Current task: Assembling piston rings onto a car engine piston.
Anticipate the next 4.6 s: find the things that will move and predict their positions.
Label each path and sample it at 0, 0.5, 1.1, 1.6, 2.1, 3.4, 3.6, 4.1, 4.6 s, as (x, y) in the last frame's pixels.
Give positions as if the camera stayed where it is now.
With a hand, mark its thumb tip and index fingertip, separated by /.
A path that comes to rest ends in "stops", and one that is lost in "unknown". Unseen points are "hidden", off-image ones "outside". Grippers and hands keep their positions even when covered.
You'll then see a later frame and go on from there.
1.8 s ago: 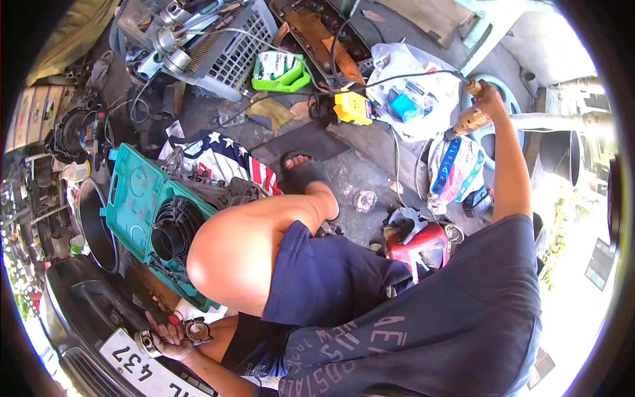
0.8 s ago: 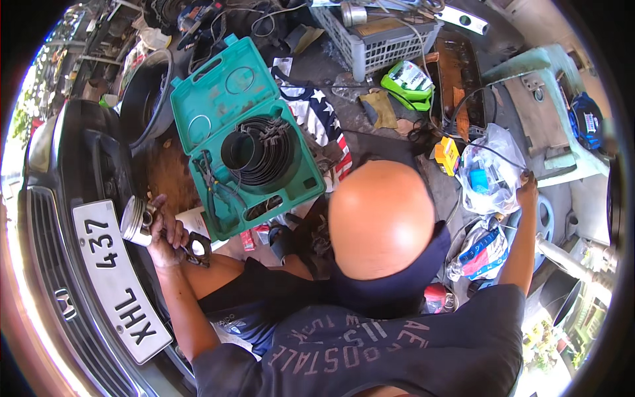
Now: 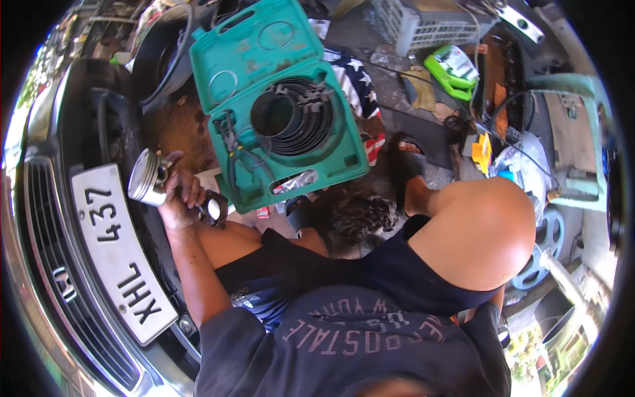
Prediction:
piston with connecting rod: (149, 178) (149, 187) (142, 199) (142, 204) (138, 211) (147, 191) (149, 192) (151, 198) (147, 194)
left hand: (170, 172)/(182, 150) (171, 179)/(180, 155) (161, 194)/(175, 164) (159, 200)/(174, 160) (154, 206)/(170, 165) (167, 179)/(178, 152) (169, 178)/(176, 153) (173, 187)/(177, 156) (166, 185)/(172, 159)
right hand: (498, 176)/(508, 158) (449, 148)/(452, 123) (379, 215)/(366, 192) (371, 236)/(355, 211) (383, 248)/(371, 224) (402, 218)/(400, 196) (402, 215)/(400, 194) (437, 206)/(442, 192) (437, 211)/(441, 199)

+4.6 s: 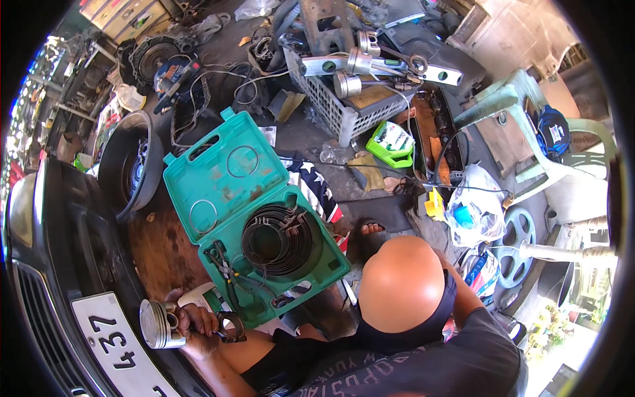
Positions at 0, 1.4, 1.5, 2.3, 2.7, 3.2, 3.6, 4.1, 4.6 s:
piston with connecting rod: (162, 324) (103, 285) (104, 282) (111, 292) (111, 292) (114, 297) (111, 292) (112, 296) (140, 298)
dark patterned rag: hidden (404, 301) (408, 301) (527, 286) (462, 308) (433, 303) stops
white cloth with blue and red logo: (478, 273) (478, 273) (478, 273) (478, 273) (478, 273) (477, 272) (519, 278) (488, 286) (485, 285)
left hand: (179, 315)/(176, 289) (116, 272)/(125, 256) (115, 271)/(123, 255) (118, 277)/(126, 265) (121, 275)/(128, 263) (121, 281)/(128, 268) (121, 279)/(127, 264) (124, 279)/(129, 264) (158, 283)/(155, 273)
right hand: (412, 269)/(412, 257) (431, 307)/(428, 299) (437, 307)/(434, 299) (546, 295)/(554, 289) (477, 308)/(478, 294) (483, 283)/(484, 281) (544, 286)/(546, 284) (490, 289)/(497, 284) (459, 262)/(466, 260)

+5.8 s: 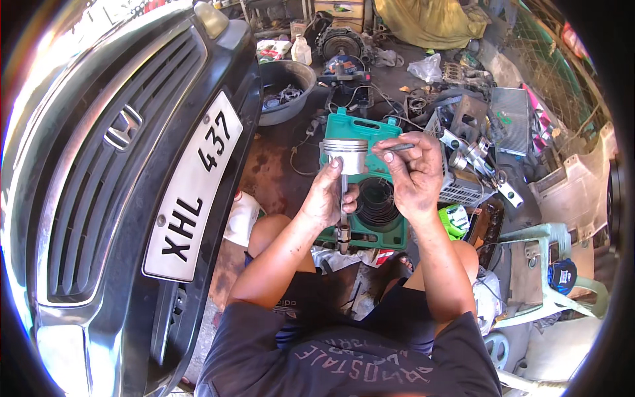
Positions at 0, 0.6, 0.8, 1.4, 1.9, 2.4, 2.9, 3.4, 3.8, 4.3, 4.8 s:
piston with connecting rod: (344, 156) (344, 161) (339, 159) (326, 154) (335, 158) (341, 159) (329, 154) (333, 154) (329, 155) (331, 156) (341, 160)
thin metal pick tool: (396, 148) (383, 160) (366, 160) (366, 161) (358, 163) (358, 163) (357, 164) (358, 164) (356, 166) stops
left hand: (331, 157)/(359, 159) (334, 163)/(354, 164) (341, 170)/(338, 159) (326, 160)/(326, 158) (334, 166)/(333, 159) (351, 176)/(331, 161) (338, 162)/(323, 159) (347, 171)/(322, 157) (348, 172)/(316, 155) (347, 171)/(319, 157) (358, 180)/(323, 154)
right hand: (386, 154)/(400, 134) (376, 160)/(383, 153) (369, 165)/(375, 163) (377, 168)/(380, 165) (368, 168)/(371, 164) (363, 170)/(367, 169) (369, 173)/(370, 166) (368, 171)/(370, 166) (365, 173)/(367, 170) (366, 173)/(367, 170) (363, 174)/(368, 175)

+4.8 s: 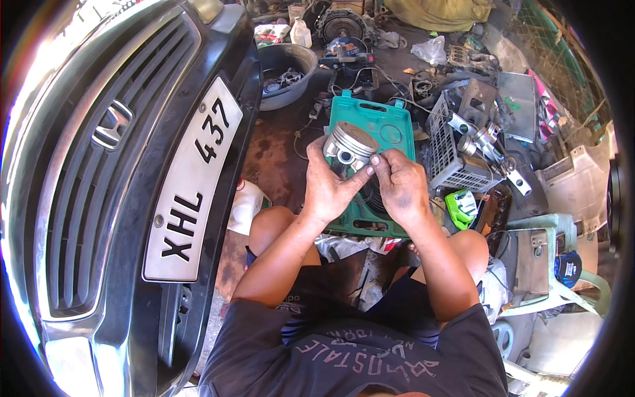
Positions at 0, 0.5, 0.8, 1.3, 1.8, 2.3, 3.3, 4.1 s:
piston with connecting rod: (351, 146) (347, 144) (347, 145) (340, 141) (368, 156) (362, 151) (352, 149) (360, 149)
thin metal pick tool: (370, 156) (372, 160) (373, 162) (383, 173) (407, 168) hidden hidden hidden
left hand: (369, 168)/(331, 140) (367, 166)/(325, 138) (367, 166)/(325, 139) (359, 162)/(321, 126) (370, 180)/(355, 135) (363, 174)/(350, 131) (362, 172)/(336, 128) (357, 172)/(345, 135)
right hand: (375, 161)/(380, 162) (376, 165)/(379, 165) (380, 168)/(385, 168) (390, 179)/(392, 173) (394, 165)/(395, 153) (382, 173)/(379, 157) (377, 181)/(373, 162) (379, 178)/(377, 161)

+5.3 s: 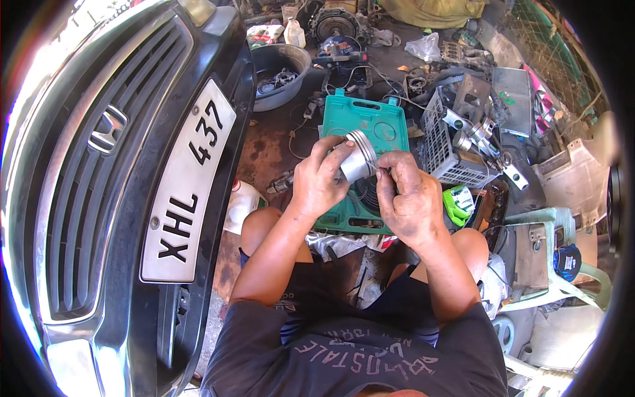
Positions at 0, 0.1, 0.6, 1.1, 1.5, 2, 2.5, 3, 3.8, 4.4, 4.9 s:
piston with connecting rod: (358, 157) (358, 157) (370, 167) (368, 168) (364, 166) (373, 173) (377, 180) (378, 182) (359, 181) (296, 176) (267, 141)
thin metal pick tool: (377, 168) (377, 167) (386, 168) (395, 169) (394, 170) (398, 172) hidden hidden hidden hidden hidden
left hand: (349, 173)/(349, 144) (346, 174)/(354, 146) (351, 178)/(371, 155) (345, 177)/(364, 157) (352, 178)/(358, 155) (354, 183)/(376, 171) (359, 190)/(380, 172) (359, 188)/(380, 169) (369, 213)/(351, 155) (270, 149)/(298, 144) (247, 126)/(287, 115)
right hand: (383, 174)/(387, 163) (384, 173)/(388, 164) (387, 173)/(390, 161) (396, 175)/(401, 158) (397, 178)/(402, 163) (399, 179)/(403, 165) (393, 175)/(393, 159) (400, 175)/(397, 163) (364, 188)/(368, 156) (470, 147)/(455, 150) (447, 312)/(449, 311)

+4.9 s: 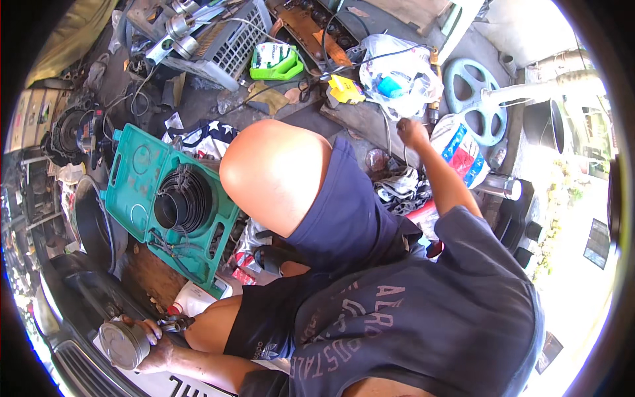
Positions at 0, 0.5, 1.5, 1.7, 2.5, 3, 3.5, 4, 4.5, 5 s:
piston with connecting rod: (125, 343) (130, 321) (135, 273) (135, 287) (143, 280) (145, 266) (147, 262) (145, 266) (149, 261) (148, 261)
thin piston ring: hidden hidden hidden (166, 211) (169, 220) (163, 219) (167, 218) (125, 224) (133, 249) (144, 236)
left hand: (118, 362)/(105, 321) (124, 361)/(117, 306) (125, 296)/(129, 268) (127, 306)/(130, 279) (129, 294)/(142, 268) (149, 264)/(151, 253) (149, 259)/(152, 246) (141, 268)/(148, 253) (133, 277)/(149, 254) (139, 276)/(146, 255)
right hand: (399, 130)/(400, 126) (399, 146)/(407, 142) (164, 202)/(156, 201) (161, 205)/(154, 201) (168, 219)/(160, 220) (156, 214)/(153, 213) (162, 212)/(154, 212) (128, 223)/(124, 224) (132, 248)/(126, 252) (133, 234)/(137, 231)

